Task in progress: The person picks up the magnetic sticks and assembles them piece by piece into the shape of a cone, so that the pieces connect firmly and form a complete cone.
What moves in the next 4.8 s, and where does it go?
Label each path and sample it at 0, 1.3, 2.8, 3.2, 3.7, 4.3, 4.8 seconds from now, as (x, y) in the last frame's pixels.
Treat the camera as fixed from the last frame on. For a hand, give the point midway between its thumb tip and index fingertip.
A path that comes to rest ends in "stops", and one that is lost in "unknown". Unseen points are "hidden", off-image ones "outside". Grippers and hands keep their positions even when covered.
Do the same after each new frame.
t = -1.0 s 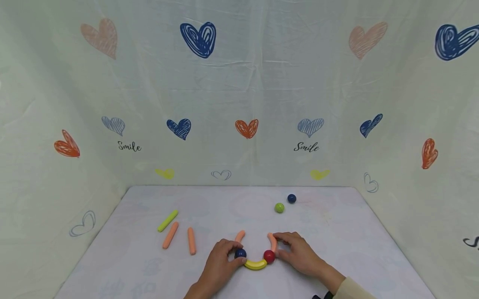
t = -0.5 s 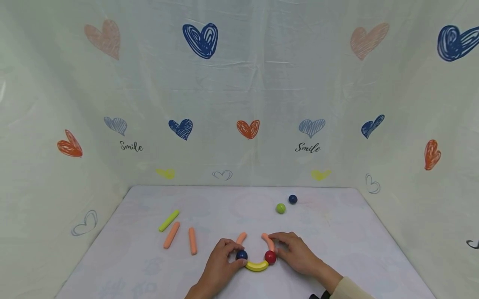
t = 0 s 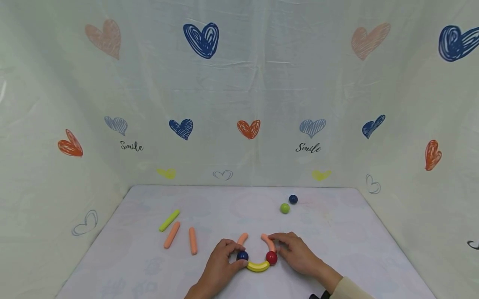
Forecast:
green magnetic ball: (284, 208) (287, 212) (268, 216) (255, 230) stops
right hand: (269, 246) (284, 214) (266, 219) (253, 233) (251, 236) (252, 235) (262, 238)

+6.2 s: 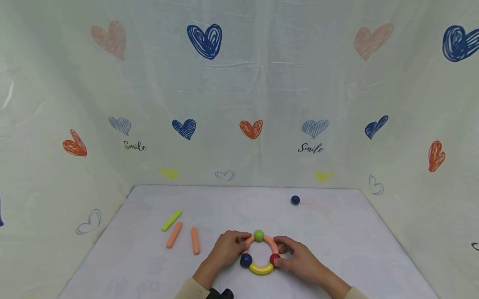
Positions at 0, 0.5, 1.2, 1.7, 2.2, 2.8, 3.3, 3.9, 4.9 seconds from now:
green magnetic ball: (259, 236) (258, 236) (250, 235) (243, 241) stops
left hand: (248, 244) (248, 246) (250, 268) (253, 272) (253, 273) (242, 255) (187, 212) (166, 214) (168, 220)
right hand: (270, 254) (270, 253) (273, 248) (267, 244) stops

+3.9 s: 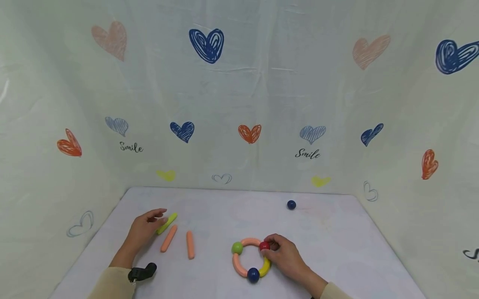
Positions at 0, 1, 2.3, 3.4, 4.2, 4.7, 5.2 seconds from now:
lime green straight magnetic stick: (167, 223) (168, 221) (173, 211) (231, 230) (240, 235) stops
left hand: (162, 217) (163, 224) (167, 212) (229, 233) (238, 242) stops

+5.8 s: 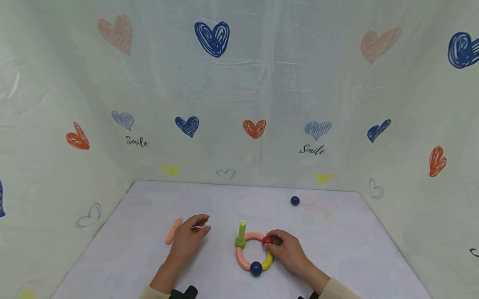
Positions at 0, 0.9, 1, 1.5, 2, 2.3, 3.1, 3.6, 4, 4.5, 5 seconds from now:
ring of curved magnetic sticks and balls: (255, 252) (258, 249) (260, 247) (264, 245) (263, 244) (263, 244) (262, 244) (261, 244) stops
green magnetic ball: (240, 243) (245, 237) (248, 234) (258, 228) (259, 228) (259, 227) (259, 228) (258, 227) (255, 226) stops
lime green straight magnetic stick: (242, 230) (247, 224) (251, 222) (262, 217) (263, 216) (263, 217) (263, 216) (261, 216) stops
peach straight magnetic stick: (173, 231) (173, 231) (173, 231) (173, 231) (173, 231) (174, 229) (174, 227) (176, 220) (198, 224) (223, 229) (243, 235)
left hand: (206, 225) (172, 223) (172, 224) (167, 225) (165, 228) (169, 229) (169, 227) (171, 221) (195, 224) (221, 230) (243, 236)
right hand: (264, 245) (268, 244) (271, 244) (276, 249) (276, 251) (276, 251) (276, 251) (274, 250) (270, 248) stops

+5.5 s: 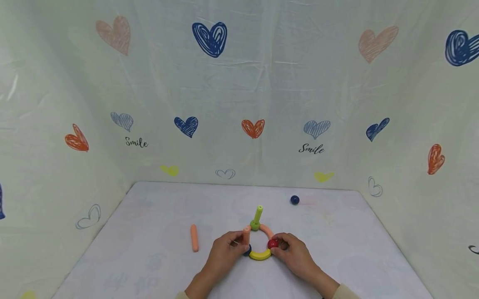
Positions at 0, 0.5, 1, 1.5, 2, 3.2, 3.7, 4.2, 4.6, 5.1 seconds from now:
green magnetic ball: (255, 225) (256, 225) (260, 228) (264, 230) (263, 230) (266, 238) stops
lime green straight magnetic stick: (258, 214) (259, 214) (263, 217) (267, 220) (266, 220) (269, 229) stops
peach straight magnetic stick: (246, 237) (244, 236) (240, 229) (240, 221) (239, 221) (247, 213) stops
left hand: (246, 244) (244, 248) (237, 242) (235, 241) (255, 256) (242, 253) (235, 248) (196, 235) stops
right hand: (269, 248) (268, 250) (263, 257) (260, 259) (265, 230) (264, 241) stops

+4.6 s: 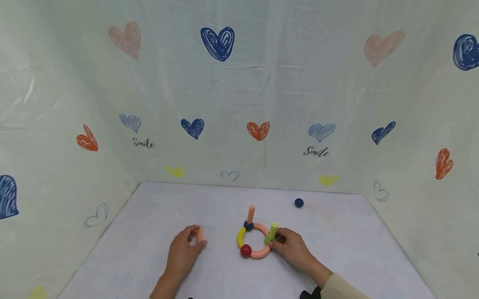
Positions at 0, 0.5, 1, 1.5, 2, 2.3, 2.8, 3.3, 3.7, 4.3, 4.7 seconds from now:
peach straight magnetic stick: (199, 236) (202, 235) (202, 229) (200, 225) (203, 226) (212, 228) (236, 233) (246, 237) (244, 238) stops
left hand: (197, 237) (199, 237) (196, 229) (196, 227) (200, 228) (209, 230) (235, 236) (245, 242) (245, 250) stops

